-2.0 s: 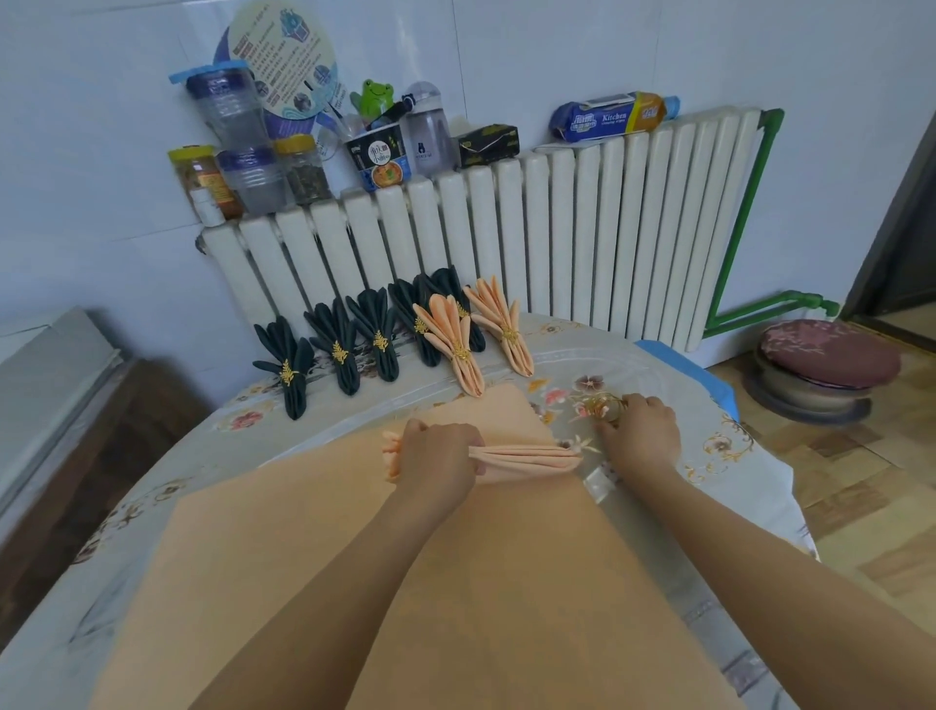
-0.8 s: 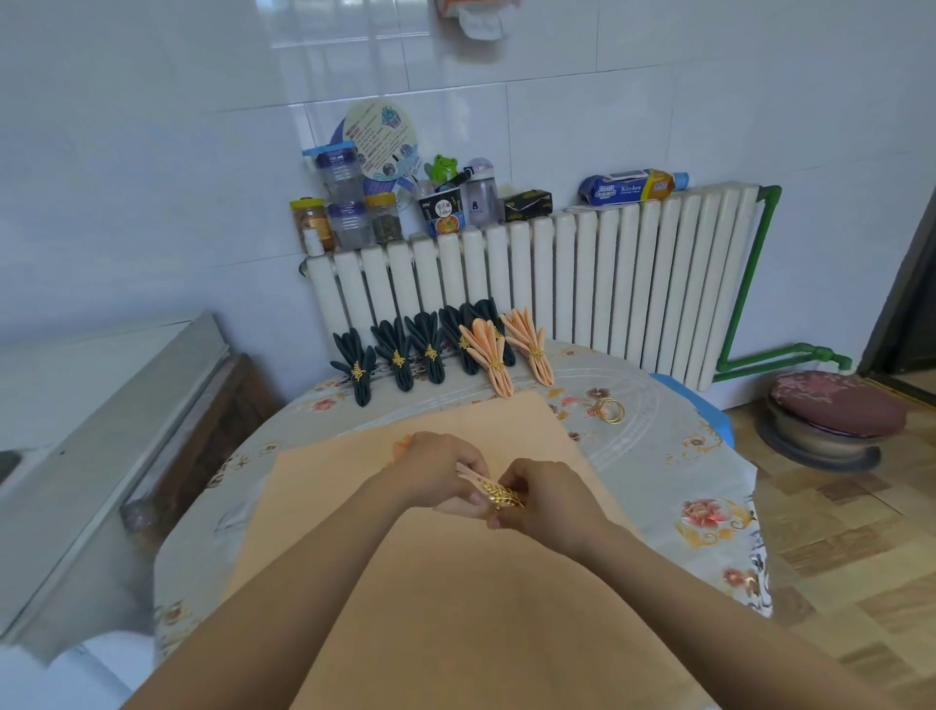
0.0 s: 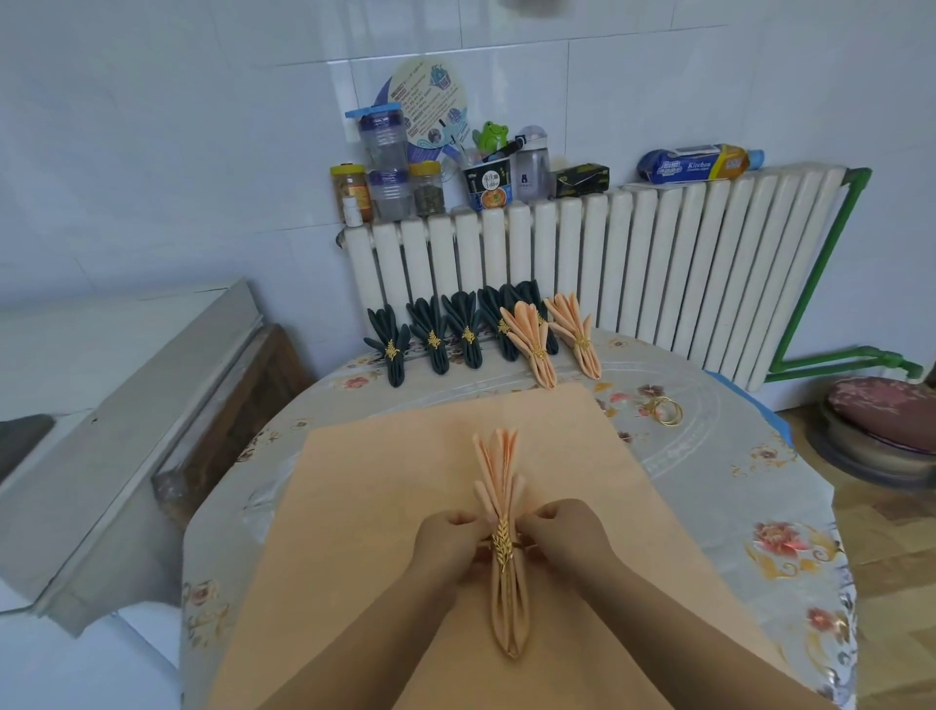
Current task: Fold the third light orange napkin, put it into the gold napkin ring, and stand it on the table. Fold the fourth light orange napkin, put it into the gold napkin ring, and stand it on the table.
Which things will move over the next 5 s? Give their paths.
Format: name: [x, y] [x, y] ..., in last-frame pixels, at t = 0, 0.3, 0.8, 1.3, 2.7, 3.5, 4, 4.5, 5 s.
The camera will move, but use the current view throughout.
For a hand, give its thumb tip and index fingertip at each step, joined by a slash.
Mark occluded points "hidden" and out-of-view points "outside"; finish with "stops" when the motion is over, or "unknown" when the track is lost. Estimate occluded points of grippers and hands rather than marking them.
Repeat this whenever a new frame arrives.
light orange napkin: [503, 542] [499, 457] [495, 359] stops
light orange napkin: [461, 505] [461, 505] [461, 505] [461, 505] [476, 554] [472, 547] [496, 638] [491, 577] [487, 537]
gold napkin ring: [503, 542] [500, 460] [495, 362] stops
left hand: [494, 516]/[490, 527] [482, 447]/[486, 453] [484, 357]/[484, 360] [479, 350]/[478, 354] outside outside [395, 672]/[335, 702] [386, 534]/[364, 546] [396, 451]/[397, 451]
right hand: [516, 522]/[522, 544] [504, 445]/[506, 455] [504, 351]/[502, 357] [509, 352]/[507, 353] [589, 707]/[590, 701] [583, 662]/[589, 670] [603, 640]/[674, 647] [558, 496]/[591, 501] [534, 432]/[538, 435]

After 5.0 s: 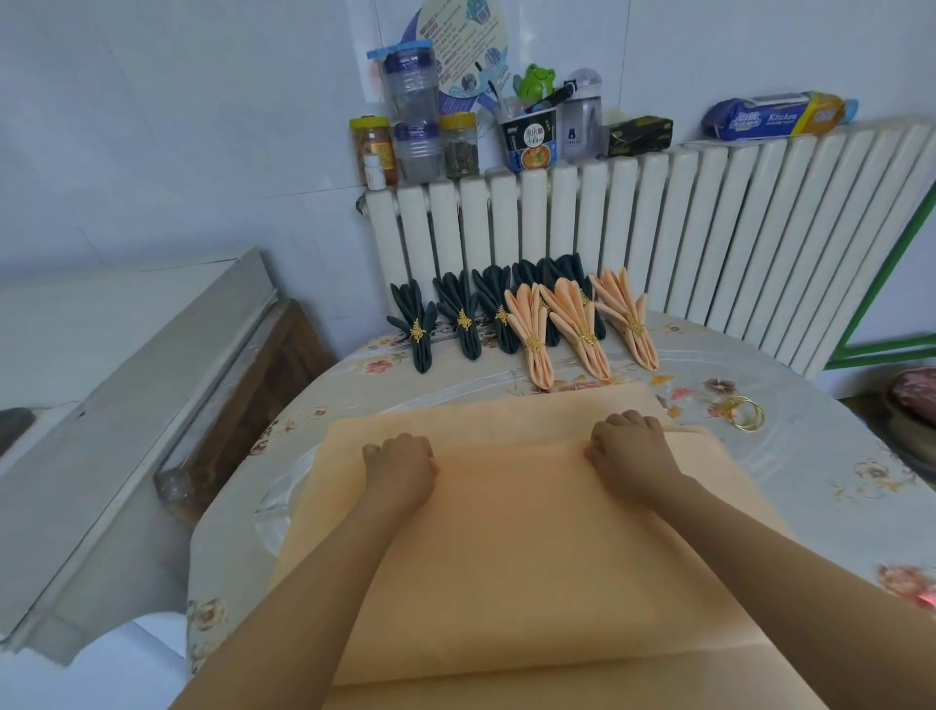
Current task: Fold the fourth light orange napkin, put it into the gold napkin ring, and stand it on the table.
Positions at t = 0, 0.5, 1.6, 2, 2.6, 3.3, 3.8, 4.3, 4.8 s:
light orange napkin: [526, 549] [525, 556] [556, 520] [554, 526] [559, 538] [558, 551] [555, 543] [537, 554] [538, 554]
left hand: [426, 452]/[426, 451] [431, 456]/[424, 441] [465, 540]/[459, 525] [449, 586]/[457, 531] [504, 527]/[506, 480] [520, 482]/[516, 442] [518, 480]/[513, 439] [528, 475]/[514, 436] [553, 496]/[543, 455]
right hand: [589, 436]/[591, 438] [579, 428]/[588, 430] [486, 535]/[477, 539] [511, 570]/[502, 560] [524, 644]/[522, 636] [646, 444]/[627, 412] [659, 426]/[646, 430] [576, 590]/[569, 583] [552, 613]/[551, 603]

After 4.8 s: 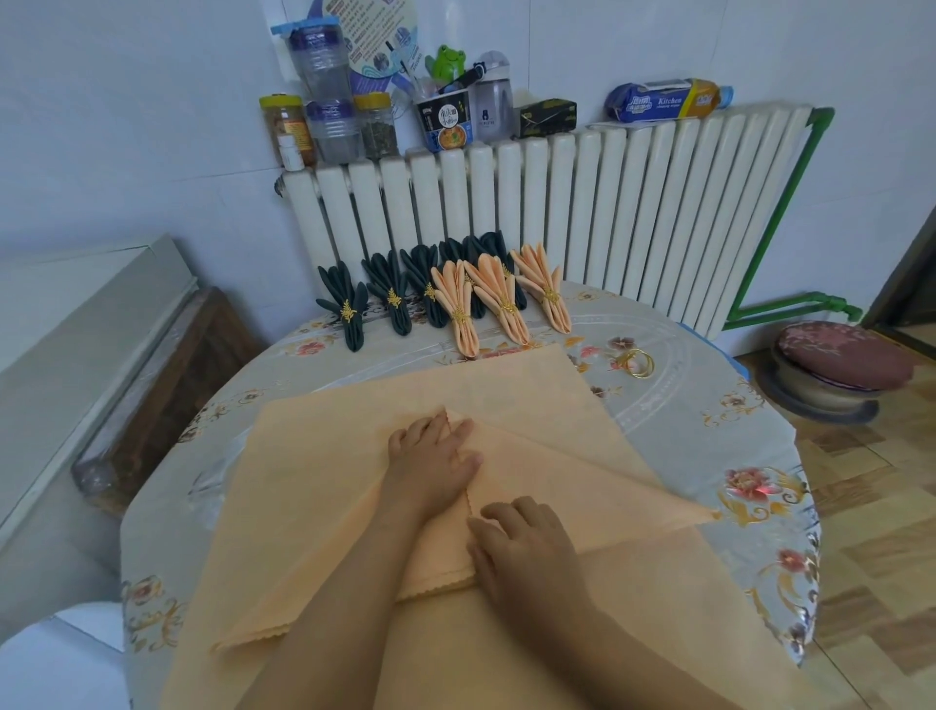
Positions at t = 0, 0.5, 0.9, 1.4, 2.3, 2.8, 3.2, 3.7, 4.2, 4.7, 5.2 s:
light orange napkin: [471, 505] [468, 509] [462, 507] [482, 493] [491, 480] [488, 481] [494, 489] [501, 492] [458, 482] [448, 470] [443, 477]
left hand: [476, 449]/[469, 414] [443, 488]/[448, 474] [373, 597]/[371, 597] [415, 457]/[431, 465] [425, 432]/[429, 403] [479, 547]/[482, 542] [517, 571]/[506, 543] [524, 563]/[510, 556] [511, 531]/[496, 542] [493, 517]/[496, 501] [488, 519]/[492, 511]
right hand: [472, 542]/[473, 536] [477, 611]/[486, 597] [485, 624]/[487, 601] [457, 538]/[466, 533] [467, 569]/[475, 566] [493, 585]/[483, 564] [583, 571]/[572, 569] [609, 544]/[618, 551] [506, 442]/[482, 435] [479, 429]/[464, 410] [475, 445]/[459, 417]

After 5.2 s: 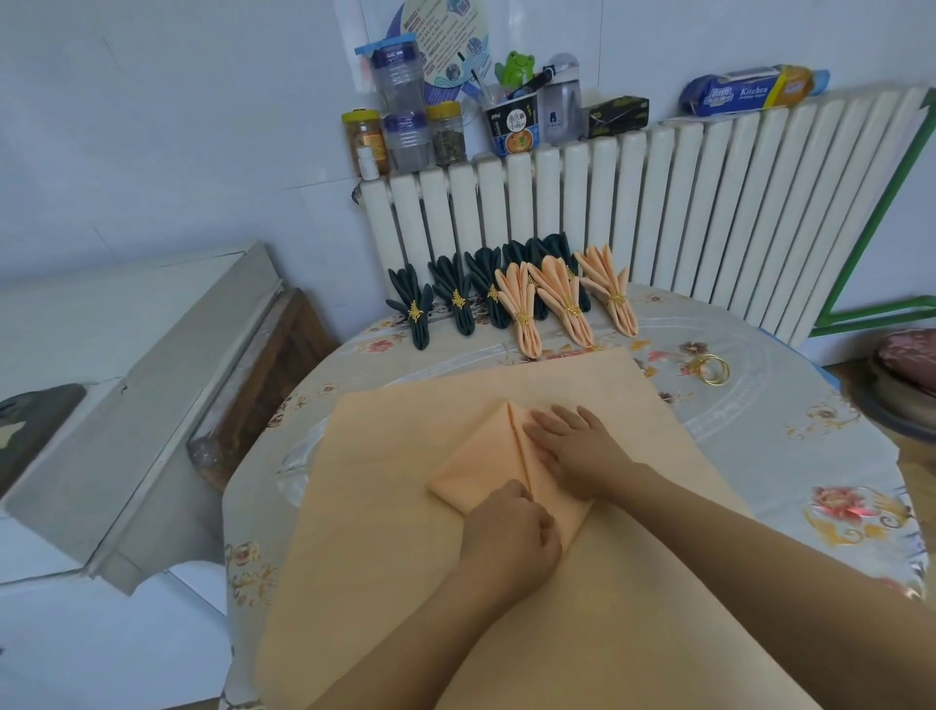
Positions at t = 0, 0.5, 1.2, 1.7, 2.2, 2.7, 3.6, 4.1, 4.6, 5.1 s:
light orange napkin: [507, 471] [526, 470] [522, 511] [526, 510] [536, 526] [547, 527] [529, 539] [535, 541] [505, 553] [509, 574]
left hand: [553, 516]/[556, 509] [520, 529]/[538, 524] [534, 577]/[573, 553] [495, 501]/[481, 502] [570, 483]/[597, 469] [582, 494]/[591, 496] [557, 538]/[550, 530] [553, 544]/[568, 505] [538, 527]/[529, 519] [490, 585]/[473, 568]
right hand: [539, 442]/[524, 415] [544, 563]/[545, 566] [604, 593]/[619, 593] [599, 573]/[596, 565] [595, 577]/[595, 581] [599, 584]/[590, 576] [587, 559]/[603, 564] [586, 543]/[593, 515] [560, 523]/[576, 530] [567, 592]/[564, 597]

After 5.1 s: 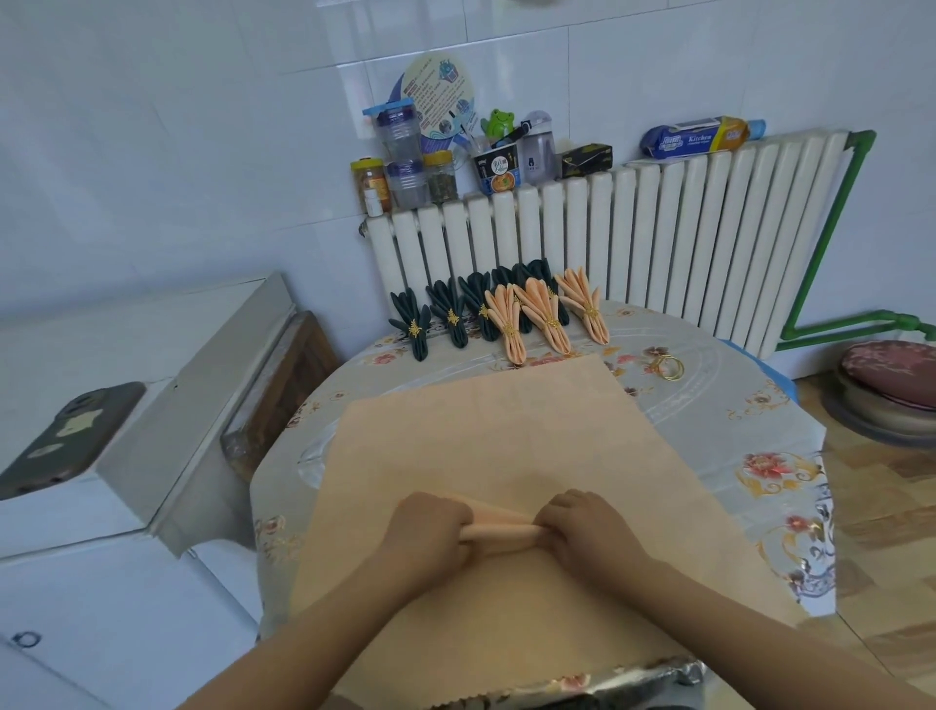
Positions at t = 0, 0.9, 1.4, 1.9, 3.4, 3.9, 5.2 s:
light orange napkin: [494, 527] [502, 523] [499, 489] [544, 396] [530, 430] [515, 493] [478, 336]
gold napkin ring: hidden hidden hidden [660, 358] [563, 442] [519, 501] [480, 342]
left hand: [478, 536]/[465, 526] [491, 530]/[487, 509] [490, 496]/[486, 506] [550, 392]/[553, 390] [554, 438]/[568, 438] [480, 472]/[481, 450] [465, 335]/[464, 336]
right hand: [540, 536]/[540, 544] [528, 530]/[534, 530] [540, 489]/[549, 500] [629, 383]/[643, 366] [550, 454]/[565, 426] [511, 470]/[535, 485] [491, 329]/[495, 335]

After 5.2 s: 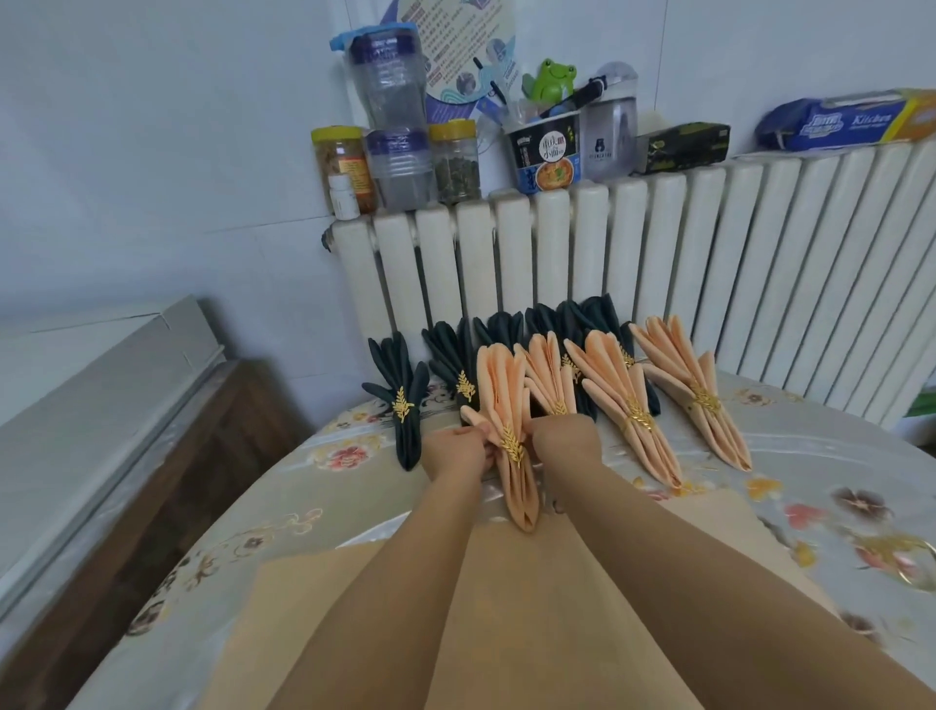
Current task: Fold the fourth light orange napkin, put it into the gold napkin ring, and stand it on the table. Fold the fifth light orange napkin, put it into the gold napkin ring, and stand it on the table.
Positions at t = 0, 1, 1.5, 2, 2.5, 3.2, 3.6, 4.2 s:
light orange napkin: [519, 629] [519, 629] [519, 629] outside hidden outside outside outside
left hand: [487, 431]/[485, 433] [495, 429]/[494, 434] outside unknown
right hand: [533, 423]/[538, 431] [549, 430]/[544, 423] outside unknown

